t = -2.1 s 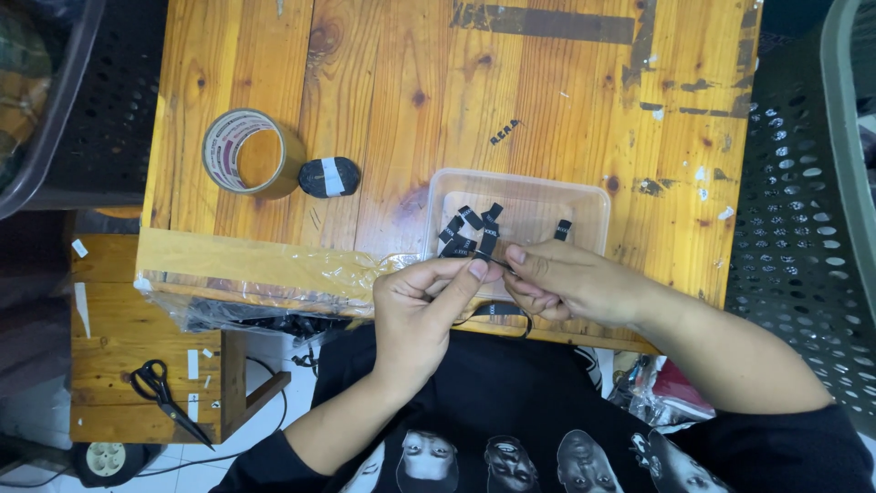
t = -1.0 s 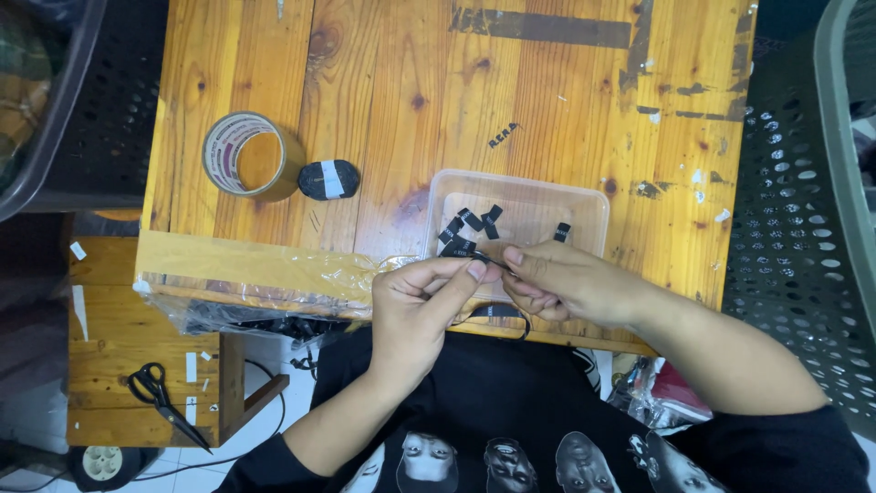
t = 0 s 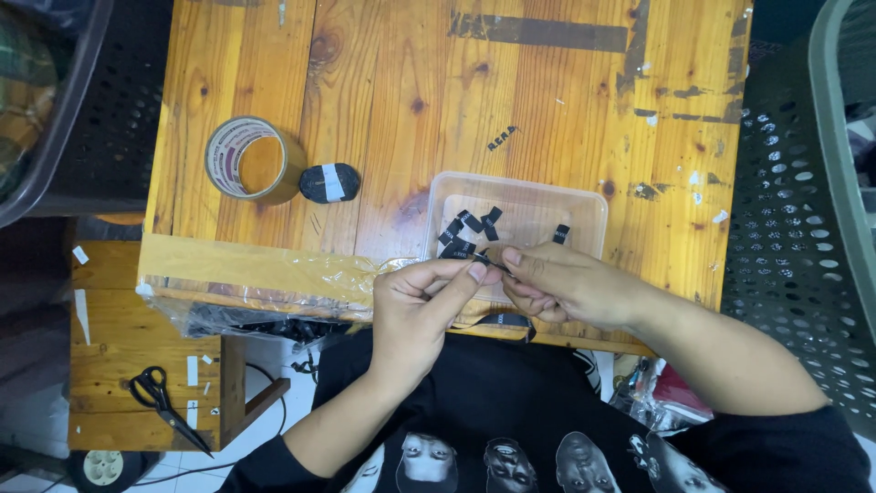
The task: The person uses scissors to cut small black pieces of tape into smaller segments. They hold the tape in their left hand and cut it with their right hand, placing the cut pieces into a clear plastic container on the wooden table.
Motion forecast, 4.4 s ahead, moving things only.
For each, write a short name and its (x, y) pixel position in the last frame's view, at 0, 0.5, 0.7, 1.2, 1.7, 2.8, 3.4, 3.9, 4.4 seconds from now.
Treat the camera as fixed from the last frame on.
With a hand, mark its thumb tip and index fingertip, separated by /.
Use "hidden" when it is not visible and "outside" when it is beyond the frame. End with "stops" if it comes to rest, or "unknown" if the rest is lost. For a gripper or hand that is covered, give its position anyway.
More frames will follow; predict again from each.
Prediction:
small black thread snips: (502, 270) (502, 269) (502, 269) (561, 207) (567, 260) (536, 269) (515, 280) (509, 276) (508, 277)
black label tape strip: (480, 259) (479, 260) (479, 260) (459, 258) (491, 273) (466, 244) (489, 260) stops
clear plastic container: (516, 238) (516, 238) (516, 238) (516, 238) (528, 274) stops
left hand: (486, 267)/(490, 259) (482, 273)/(486, 265) (488, 267)/(492, 259) (457, 262)/(471, 254) (483, 282)/(496, 285) (456, 269)/(470, 260) (485, 274)/(491, 269) stops
right hand: (506, 247)/(541, 297) (507, 247)/(539, 299) (507, 247)/(541, 300) (530, 215)/(545, 161) (506, 302)/(509, 277) (537, 239)/(531, 292) (514, 251)/(532, 313) stops

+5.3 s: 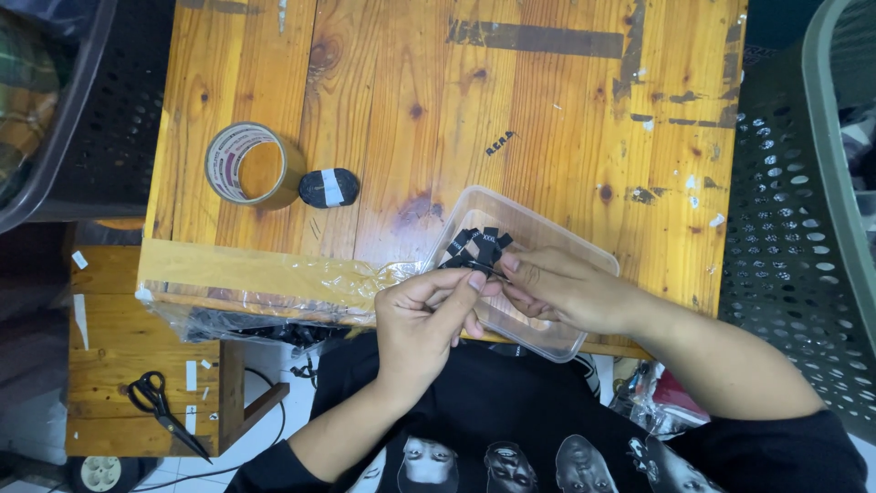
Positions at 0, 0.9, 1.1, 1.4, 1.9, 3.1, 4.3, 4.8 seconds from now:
small black thread snips: (501, 278) (500, 279) (503, 280) (527, 275) (551, 255) (530, 264) (499, 275) (499, 276)
left hand: (486, 276)/(491, 272) (487, 279)/(492, 278) (488, 283)/(494, 278) (484, 283)/(492, 279) (491, 287)/(500, 277) (464, 273)/(466, 263) (463, 266)/(471, 263) (462, 265)/(472, 264)
right hand: (502, 250)/(526, 307) (501, 253)/(526, 306) (506, 252)/(521, 307) (519, 245)/(503, 291) (501, 277)/(503, 272) (522, 240)/(497, 277) (496, 253)/(513, 304) (496, 253)/(517, 300)

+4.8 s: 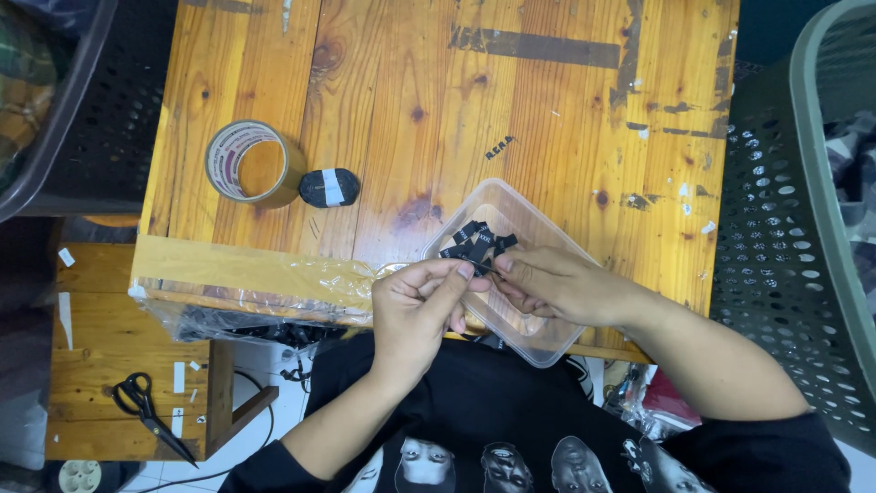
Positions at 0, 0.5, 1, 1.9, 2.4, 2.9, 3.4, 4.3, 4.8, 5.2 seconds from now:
small black thread snips: (500, 277) (498, 278) (497, 277) (497, 279) (497, 279) (496, 279) (496, 279) (545, 267) (574, 228) (604, 250)
black label tape strip: (474, 256) (479, 263) (478, 262) (479, 264) (479, 264) (480, 264) (480, 266) (491, 283) (496, 270) (488, 275)
left hand: (464, 265)/(473, 265) (476, 273)/(480, 272) (471, 272)/(479, 269) (474, 273)/(481, 272) (475, 276)/(482, 272) (475, 276)/(482, 272) (477, 277)/(484, 274) (486, 288)/(497, 285) (493, 293)/(495, 279) (478, 292)/(481, 276)
right hand: (497, 254)/(517, 301) (495, 255)/(514, 300) (493, 255)/(514, 301) (492, 262)/(517, 303) (490, 262)/(511, 303) (489, 263)/(512, 305) (490, 260)/(513, 305) (494, 301)/(490, 285) (511, 253)/(513, 248) (629, 223)/(552, 250)

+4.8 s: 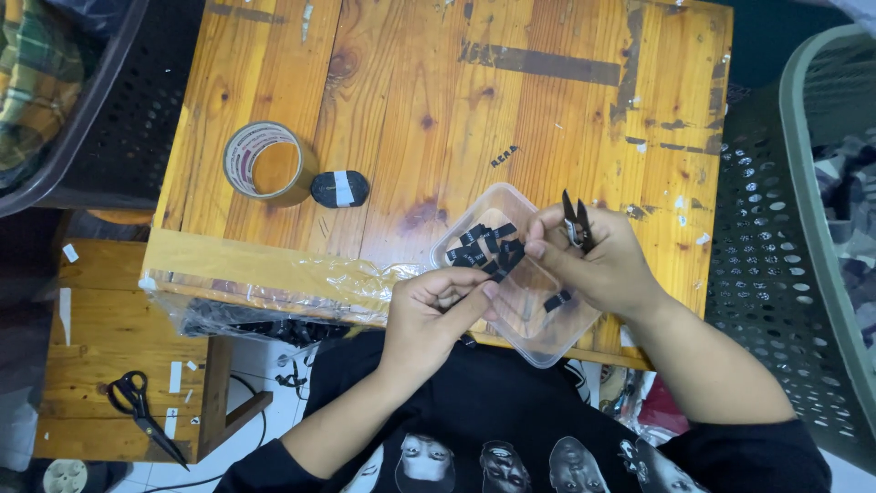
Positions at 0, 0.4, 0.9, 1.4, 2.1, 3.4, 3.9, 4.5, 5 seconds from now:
small black thread snips: (578, 229) (605, 249) (530, 390) (520, 367) (521, 361) (525, 358) (524, 357) (628, 380) (606, 339)
black label tape strip: (502, 267) (494, 272) (506, 313) (507, 313) (515, 323) (522, 325) (509, 327) (500, 313) (477, 310)
clear plastic container: (523, 274) (523, 274) (523, 274) (523, 274) (523, 274) (523, 274) (553, 255) (575, 268) (534, 244)
left hand: (499, 289)/(501, 276) (484, 288)/(487, 273) (493, 325)/(497, 318) (496, 325)/(499, 326) (502, 335)/(506, 331) (508, 340)/(510, 332) (509, 337)/(513, 333) (498, 322)/(505, 316) (479, 316)/(485, 311)
right hand: (516, 251)/(518, 246) (630, 223)/(556, 249) (538, 378)/(518, 409) (526, 352)/(512, 389) (530, 351)/(518, 389) (534, 348)/(522, 389) (534, 346)/(527, 390) (654, 359)/(620, 392) (553, 334)/(592, 341)

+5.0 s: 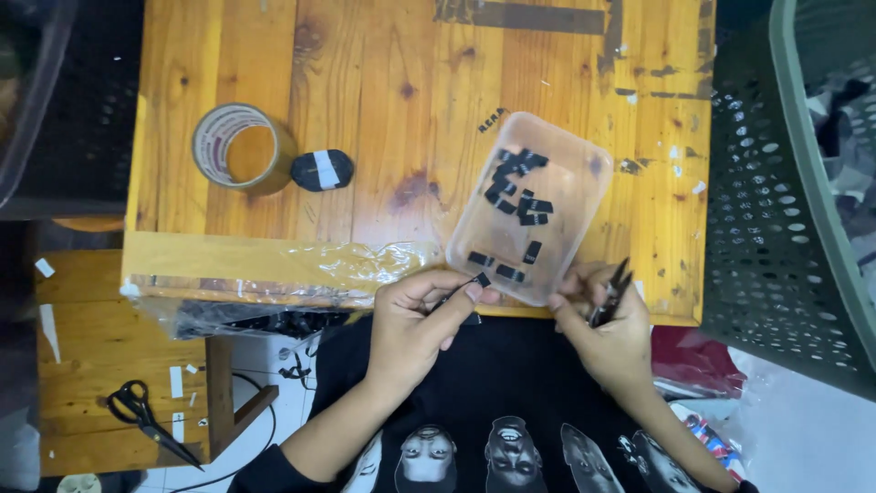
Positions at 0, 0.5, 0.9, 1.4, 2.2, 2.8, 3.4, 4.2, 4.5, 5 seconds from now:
small black thread snips: (610, 297) (580, 282) (606, 256) (621, 249) (500, 339) (496, 326) stops
black label tape strip: (480, 281) (499, 282) (504, 273) (473, 262) (473, 287) (482, 289) stops
clear plastic container: (530, 208) (525, 198) (525, 198) (495, 237) stops
left hand: (483, 286)/(488, 281) (492, 294)/(500, 284) (484, 291)/(492, 287) (464, 281)/(470, 274) (463, 308)/(467, 300) (472, 306)/(478, 302) stops
right hand: (557, 297)/(597, 301) (507, 288)/(557, 298) (530, 256)/(579, 275) (569, 239)/(592, 242) (511, 330)/(497, 370) (507, 317)/(498, 357) stops

